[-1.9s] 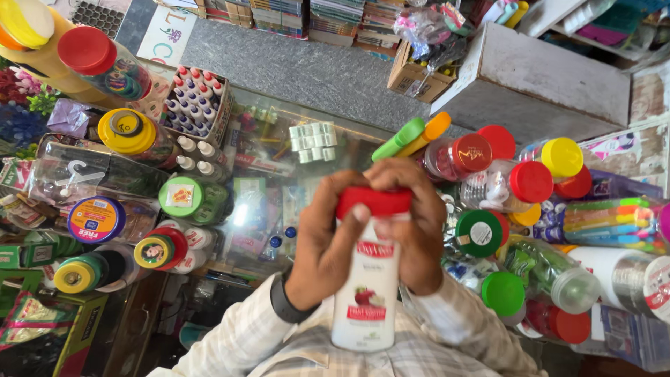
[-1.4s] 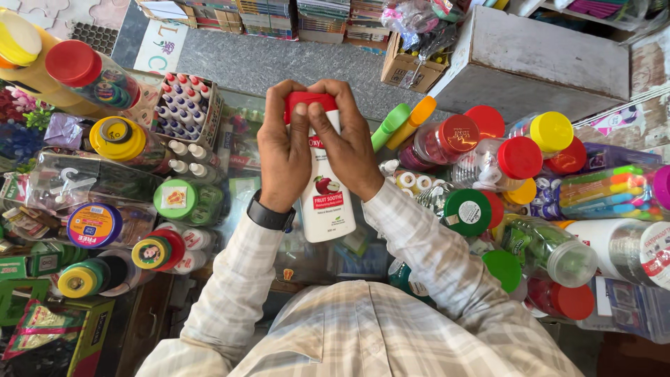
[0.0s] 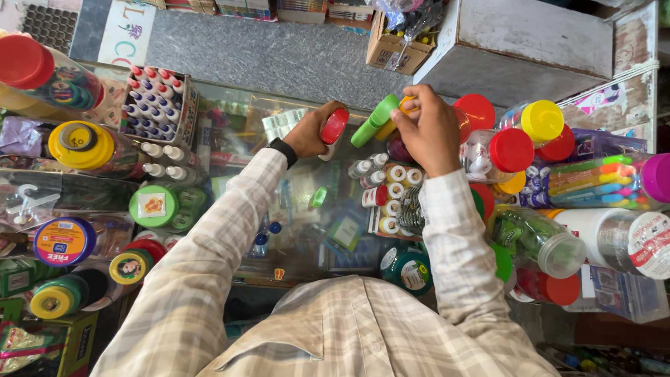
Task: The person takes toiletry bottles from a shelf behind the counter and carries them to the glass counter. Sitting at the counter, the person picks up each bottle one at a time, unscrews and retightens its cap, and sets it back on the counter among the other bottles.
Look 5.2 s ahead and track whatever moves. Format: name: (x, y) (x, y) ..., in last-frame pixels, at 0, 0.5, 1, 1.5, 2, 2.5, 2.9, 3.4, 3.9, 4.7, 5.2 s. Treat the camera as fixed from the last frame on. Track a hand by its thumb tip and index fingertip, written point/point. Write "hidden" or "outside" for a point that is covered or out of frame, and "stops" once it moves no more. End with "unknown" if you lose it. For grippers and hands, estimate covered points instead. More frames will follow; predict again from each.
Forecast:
green Aloe Glow lotion bottle: (375, 120) (361, 131) (375, 88) (406, 175) (384, 243) (364, 272) (358, 287) (366, 238) (367, 276) (366, 287) (368, 293)
left hand: (331, 146)/(349, 110) (336, 145)/(353, 107) (347, 121)/(348, 58) (361, 233)/(413, 179) (324, 267)/(366, 238) (304, 295)/(355, 273) (308, 313)/(346, 298) (314, 296)/(352, 228) (373, 264)/(362, 168) (388, 280)/(345, 167) (394, 283)/(357, 168)
right hand: (394, 113)/(408, 94) (373, 119)/(385, 79) (381, 109)/(389, 58) (483, 144)/(442, 55) (450, 96)/(375, 158) (400, 127)/(362, 192) (403, 138)/(383, 203) (437, 217)/(396, 129) (370, 235)/(401, 182) (396, 225)/(380, 187) (419, 223)/(386, 198)

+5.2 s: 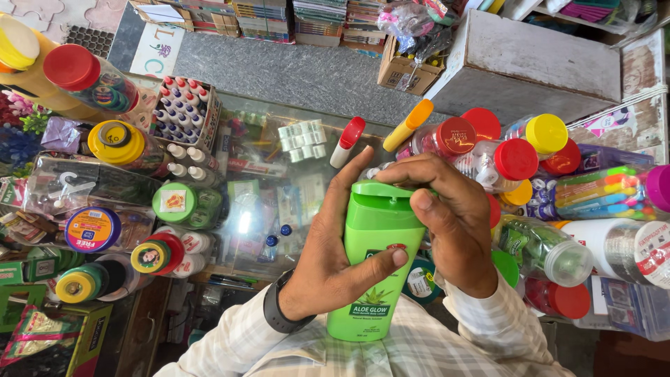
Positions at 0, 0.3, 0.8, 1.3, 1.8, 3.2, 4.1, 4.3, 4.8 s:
green Aloe Glow lotion bottle: (374, 261) (373, 260) (371, 262) (369, 263) (364, 264) (290, 169) (287, 168) (289, 170) (282, 156)
left hand: (399, 255)/(366, 151) (385, 240)/(346, 160) (377, 227)/(369, 184) (376, 220)/(368, 186) (378, 215)/(365, 184) (294, 164)/(288, 159) (293, 160)/(286, 158) (295, 163)/(289, 161) (276, 147)/(276, 144)
right hand: (422, 196)/(393, 177) (411, 215)/(391, 186) (389, 243)/(381, 182) (374, 243)/(380, 184) (389, 204)/(375, 184) (282, 169)/(289, 156) (280, 167)/(286, 152) (283, 169)/(287, 153) (278, 167)/(275, 134)

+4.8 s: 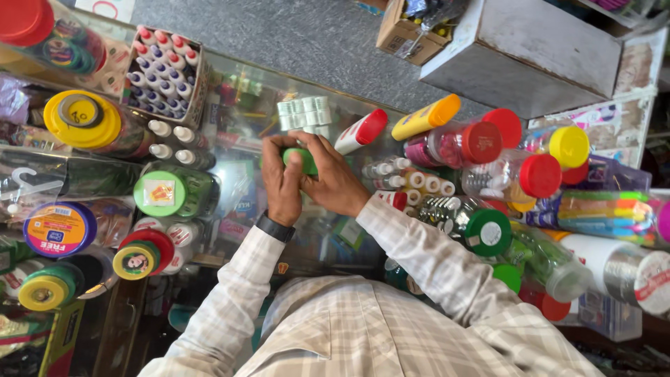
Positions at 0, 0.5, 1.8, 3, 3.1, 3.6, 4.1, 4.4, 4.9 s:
green Aloe Glow lotion bottle: (300, 161) (337, 171) (283, 157) (286, 146) (287, 147) stops
left hand: (296, 152)/(292, 143) (317, 171)/(313, 115) (311, 158)/(291, 115) (303, 163)/(285, 127) (303, 164)/(284, 130) (313, 155)/(283, 129) (314, 157)/(283, 128) (314, 154)/(285, 127) (307, 158)/(279, 133)
right hand: (295, 174)/(295, 135) (324, 180)/(339, 141) (217, 91)/(217, 43) (279, 140)/(281, 120) (281, 137)/(281, 125) (275, 142)/(274, 128) (276, 137)/(277, 128) (277, 130)/(275, 128) (278, 152)/(278, 130)

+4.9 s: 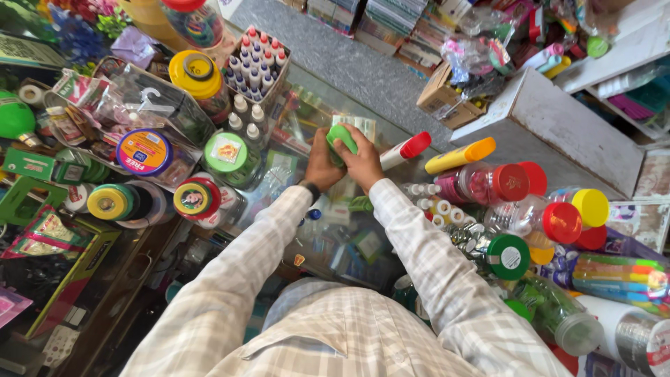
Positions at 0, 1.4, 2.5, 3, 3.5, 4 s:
green Aloe Glow lotion bottle: (340, 141) (341, 144) (342, 149) (379, 129) (512, 156) (466, 156)
left hand: (352, 153)/(335, 126) (345, 131)/(343, 128) (359, 168)/(340, 125) (388, 151)/(396, 94) (515, 171)/(576, 90) (415, 158)/(447, 124)
right hand: (333, 138)/(336, 122) (350, 145)/(361, 125) (466, 162)/(479, 135) (479, 164)/(487, 125) (520, 176)/(552, 111) (480, 174)/(491, 142)

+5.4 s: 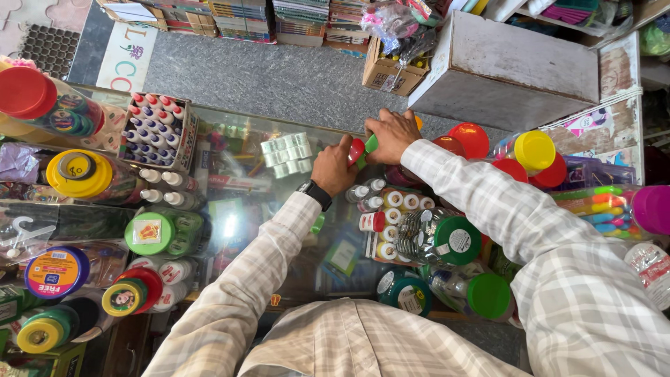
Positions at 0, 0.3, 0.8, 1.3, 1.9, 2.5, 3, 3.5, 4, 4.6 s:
yellow lotion bottle with orange cap: (416, 124) (410, 133) (401, 148) (406, 150) (400, 144) stops
left hand: (354, 164)/(349, 144) (354, 166)/(349, 142) (362, 159)/(358, 138) (363, 162)/(357, 144) (363, 162)/(356, 143) (365, 171)/(356, 133) (371, 255)/(365, 225) (375, 233)/(363, 208) (366, 234)/(360, 220) (363, 249)/(354, 231)
right hand: (369, 163)/(370, 137) (380, 167)/(373, 117) (401, 161)/(392, 126) (400, 158)/(390, 115) (390, 160)/(379, 132) (394, 161)/(384, 109) (379, 197)/(375, 177) (340, 194)/(346, 191) (335, 200)/(340, 195) (351, 205)/(356, 196)

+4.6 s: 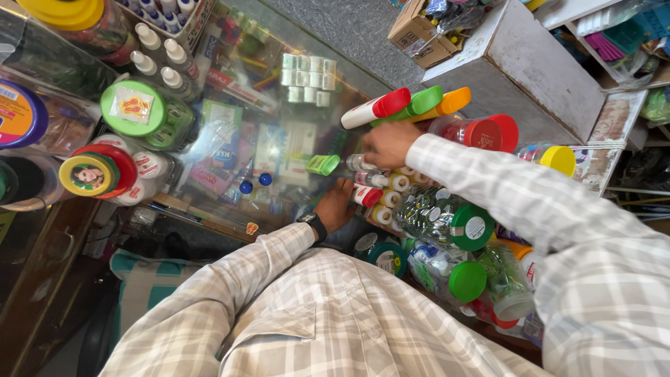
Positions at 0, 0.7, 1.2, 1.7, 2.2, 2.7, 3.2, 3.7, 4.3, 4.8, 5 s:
white lotion bottle with red cap: (375, 109) (369, 136) (380, 140) (390, 139) (390, 139) (390, 139) (389, 138) (390, 136) (391, 139) stops
yellow lotion bottle with orange cap: (443, 105) (443, 105) (443, 105) (446, 103) (433, 110) (430, 112) (431, 107) (431, 89) (429, 84) (436, 90) (436, 90)
left hand: (358, 206)/(356, 184) (355, 208)/(356, 186) (359, 242)/(366, 227) (386, 104)/(418, 76) (392, 127)/(422, 107) (390, 131)/(421, 104) (371, 149)/(391, 102) (366, 147)/(378, 129) (364, 146)/(372, 132) (365, 145)/(373, 132) (366, 149)/(368, 139)
right hand: (366, 157)/(372, 150) (396, 144)/(383, 125) (409, 149)/(393, 130) (458, 123)/(444, 75) (432, 123)/(436, 96) (431, 127)/(434, 101) (429, 125)/(435, 91) (432, 117)/(414, 93) (433, 114)/(412, 89) (447, 114)/(446, 54) (442, 118)/(443, 70)

